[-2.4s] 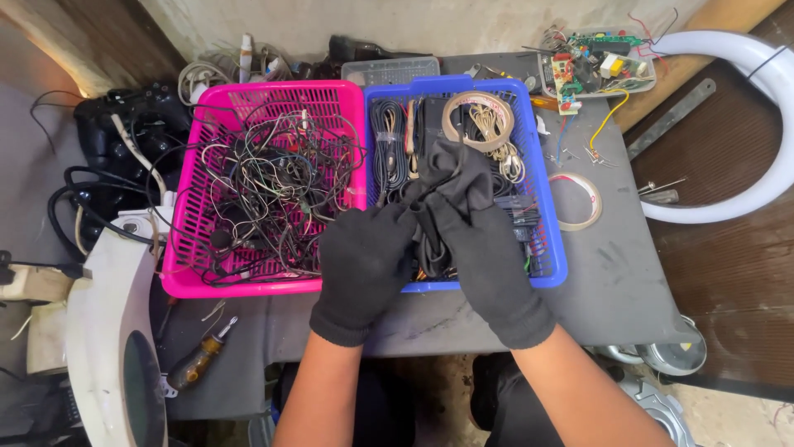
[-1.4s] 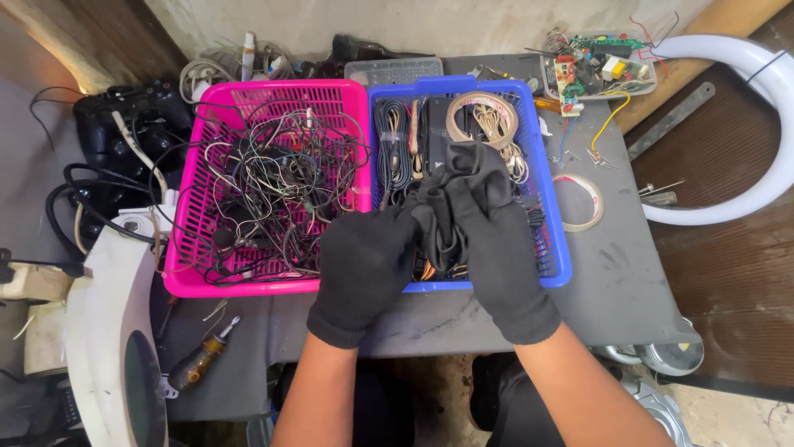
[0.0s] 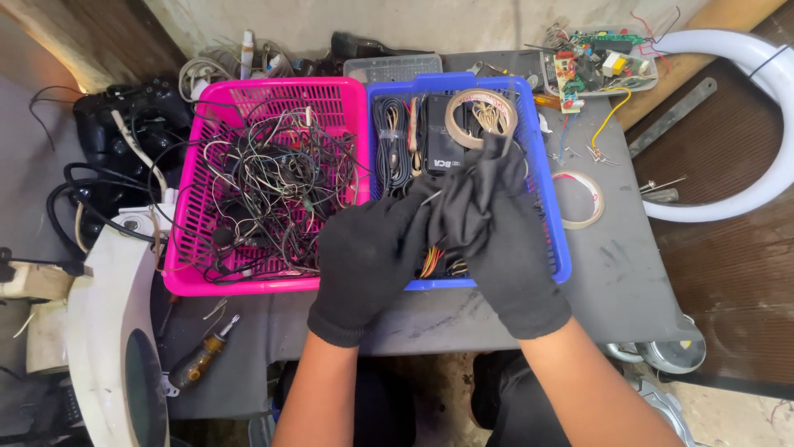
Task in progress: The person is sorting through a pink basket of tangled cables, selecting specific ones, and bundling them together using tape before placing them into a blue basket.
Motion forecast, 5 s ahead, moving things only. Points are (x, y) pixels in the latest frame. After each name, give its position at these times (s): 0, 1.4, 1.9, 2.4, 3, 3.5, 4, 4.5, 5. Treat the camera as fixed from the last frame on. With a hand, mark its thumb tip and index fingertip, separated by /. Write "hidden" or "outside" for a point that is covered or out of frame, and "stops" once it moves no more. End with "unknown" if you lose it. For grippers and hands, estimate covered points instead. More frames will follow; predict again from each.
black cleaning cloth: (471, 192) (483, 186) (460, 190) (473, 195) (481, 186) (463, 201) (443, 211) (496, 173) (455, 209)
thin grey cable: (432, 197) (436, 208) (470, 168) (438, 201) (492, 153) (444, 136) (326, 104) (316, 95) (488, 181)
left hand: (428, 217)/(427, 200) (430, 221)/(431, 206) (418, 228)/(419, 202) (431, 222)/(430, 200) (436, 214)/(435, 201) (405, 197)/(409, 172) (357, 189)/(371, 188) (320, 183)/(334, 179) (414, 222)/(416, 199)
right hand: (486, 185)/(478, 163) (486, 152)/(478, 149) (483, 183)/(468, 176) (475, 179)/(454, 179) (489, 176)/(475, 181) (449, 200)/(463, 183) (438, 193)/(436, 190) (487, 180)/(501, 188) (422, 198)/(435, 193)

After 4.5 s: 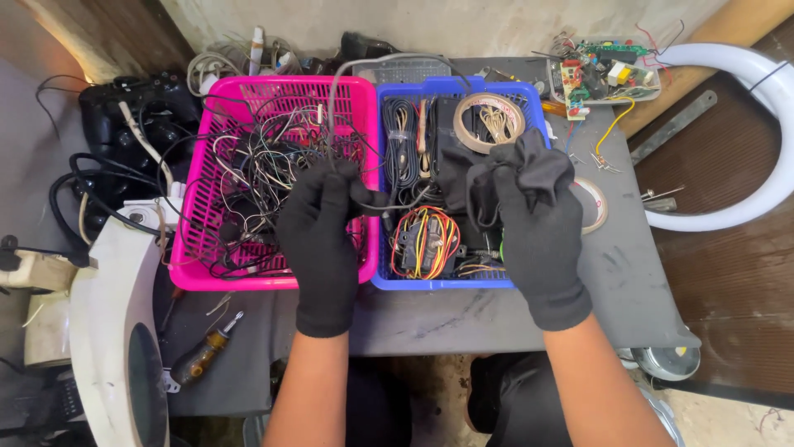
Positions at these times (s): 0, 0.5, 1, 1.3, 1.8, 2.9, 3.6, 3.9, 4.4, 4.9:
black cleaning cloth: (506, 171) (468, 204) (466, 206) (496, 200) (497, 200) (486, 205) (496, 200) (548, 176) (476, 219) (477, 229)
thin grey cable: (335, 87) (502, 177) (505, 180) (490, 176) (493, 171) (476, 180) (474, 180) (410, 139) (303, 193) (345, 164)
left hand: (335, 174)/(349, 172) (426, 216)/(430, 192) (419, 218)/(423, 192) (401, 194)/(404, 183) (385, 193)/(396, 178) (421, 190)/(406, 186) (409, 212)/(426, 185) (376, 190)/(391, 172) (273, 197)/(268, 176) (365, 177)/(384, 167)
right hand: (497, 178)/(510, 186) (437, 192)/(448, 188) (459, 179)/(461, 175) (493, 159)/(502, 144) (512, 151)/(502, 145) (487, 162)/(484, 143) (518, 150)/(508, 141) (559, 131)/(541, 126) (500, 155)/(502, 144) (463, 268)/(463, 223)

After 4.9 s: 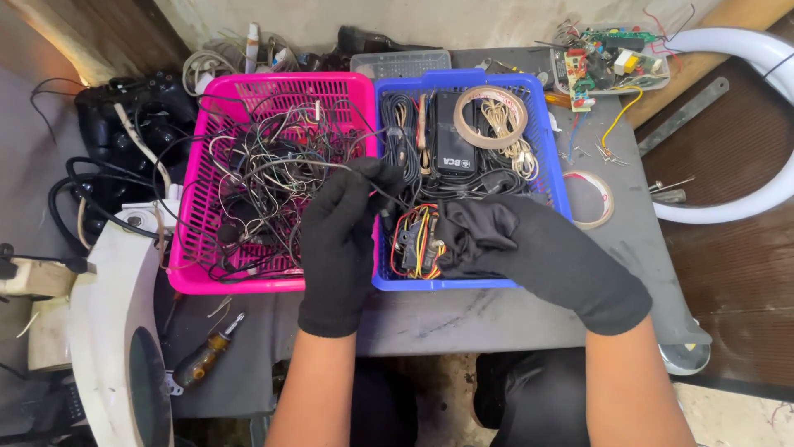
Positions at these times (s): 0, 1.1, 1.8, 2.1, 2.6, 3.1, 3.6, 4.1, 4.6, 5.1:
black cleaning cloth: (479, 231) (489, 214) (437, 223) (466, 230) (496, 216) (511, 217) (488, 223) (539, 198) (515, 193) (541, 183)
thin grey cable: (341, 168) (399, 201) (410, 208) (415, 211) (420, 186) (389, 190) (433, 210) (410, 179) (443, 190) (382, 163)
left hand: (362, 181)/(381, 170) (401, 206)/(377, 153) (428, 220)/(427, 215) (395, 197)/(395, 198) (377, 185)/(350, 145) (323, 187)/(343, 159) (413, 214)/(430, 184) (347, 184)/(349, 157) (419, 215)/(430, 179) (373, 182)/(369, 185)
right hand: (465, 271)/(465, 225) (450, 191)/(475, 169) (427, 231)/(457, 186) (445, 231)/(457, 205) (481, 205)/(465, 188) (473, 208)/(471, 195) (472, 211)/(470, 177) (499, 175)/(505, 168) (494, 165)/(503, 172) (510, 186)/(533, 177)

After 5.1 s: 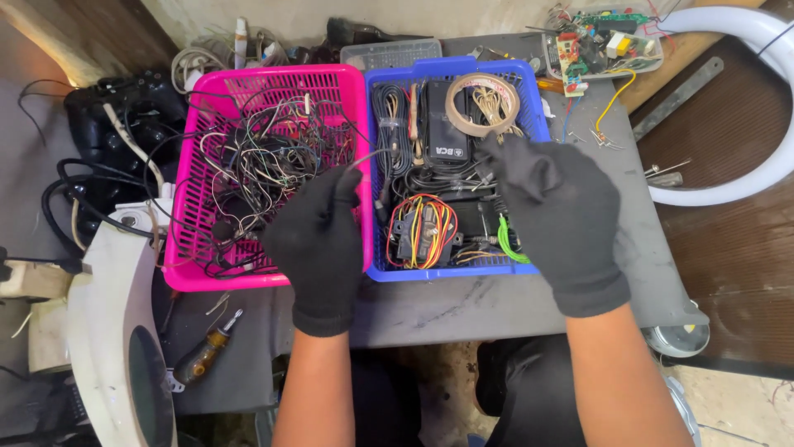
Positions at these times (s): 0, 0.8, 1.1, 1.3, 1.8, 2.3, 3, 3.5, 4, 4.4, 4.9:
black cleaning cloth: (524, 168) (584, 173) (596, 209) stops
thin grey cable: (370, 156) (391, 178) (395, 179) (400, 179) (425, 207) (430, 178) (391, 184) (397, 181) (413, 186) (434, 171) (416, 188)
left hand: (361, 176)/(359, 180) (381, 184)/(383, 182) (386, 184)/(386, 180) (391, 184)/(392, 180) (409, 217)/(413, 190) (379, 195)/(386, 191) (351, 188)/(383, 151) (336, 170)/(360, 166) (341, 165)/(354, 166) (380, 191)/(379, 140) (368, 182)/(373, 166)
right hand: (500, 176)/(522, 166) (572, 175)/(579, 169) (574, 149)/(598, 119) (554, 145)/(583, 108) (424, 215)/(415, 188) (497, 165)/(490, 160) (425, 204)/(413, 180) (422, 199)/(404, 186) (473, 180)/(451, 172) (493, 155)/(469, 156) (462, 175)/(460, 136)

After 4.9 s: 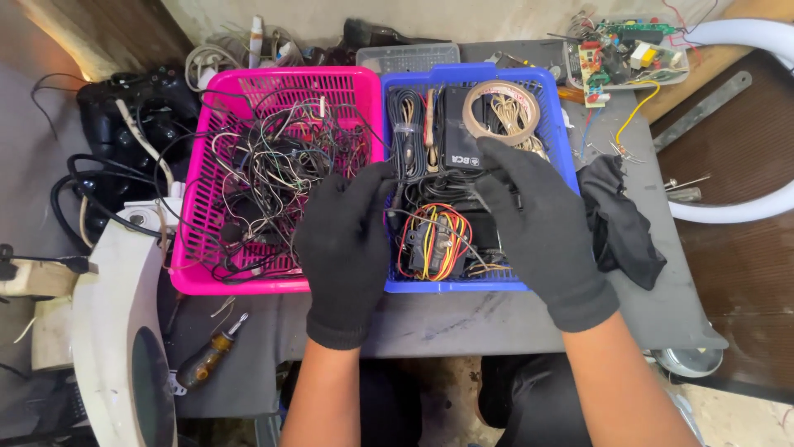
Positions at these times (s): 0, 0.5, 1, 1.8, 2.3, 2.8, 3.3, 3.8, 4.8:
thin grey cable: (434, 192) (410, 199) (438, 165) (383, 199) (408, 219) (408, 225) (408, 234) (432, 223) (384, 198)
left hand: (385, 185)/(390, 168) (395, 192)/(406, 180) (388, 186)/(391, 150) (342, 173)/(386, 172) (292, 175)/(333, 218) (288, 181)/(311, 234) (298, 183)/(320, 237) (403, 183)/(428, 248) (330, 171)/(382, 166)
right hand: (483, 181)/(482, 140) (429, 218)/(422, 157) (461, 181)/(451, 164) (433, 220)/(402, 189) (415, 223)/(413, 217) (436, 218)/(431, 223) (445, 208)/(443, 233) (455, 210)/(438, 223) (453, 203)/(442, 192)

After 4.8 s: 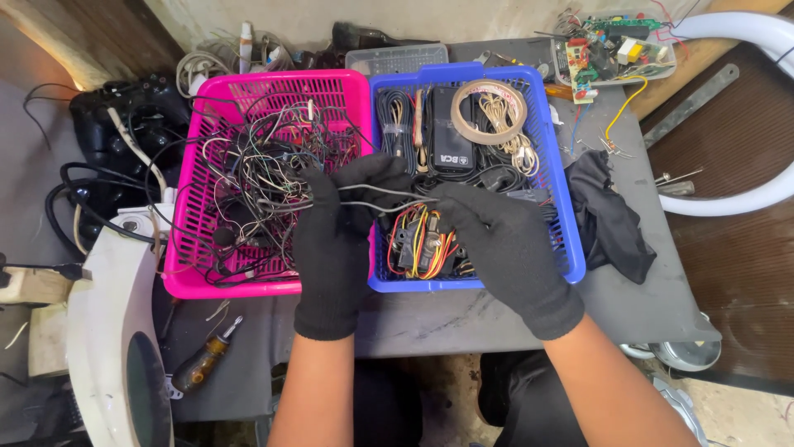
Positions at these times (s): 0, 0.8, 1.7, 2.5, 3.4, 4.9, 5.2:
thin grey cable: (372, 197) (385, 184) (370, 202) (377, 186) (360, 190) (383, 215) (380, 224)
left hand: (318, 172)/(370, 166) (314, 178)/(376, 168) (296, 178)/(364, 165) (302, 171)/(330, 154) (338, 182)/(370, 172) (252, 186)/(280, 221) (270, 180)/(299, 194)
right hand: (440, 201)/(429, 191) (425, 202)/(462, 126) (451, 219)/(418, 193) (447, 203)/(440, 182) (393, 217)/(406, 188) (432, 208)/(432, 211) (426, 228)/(426, 219)

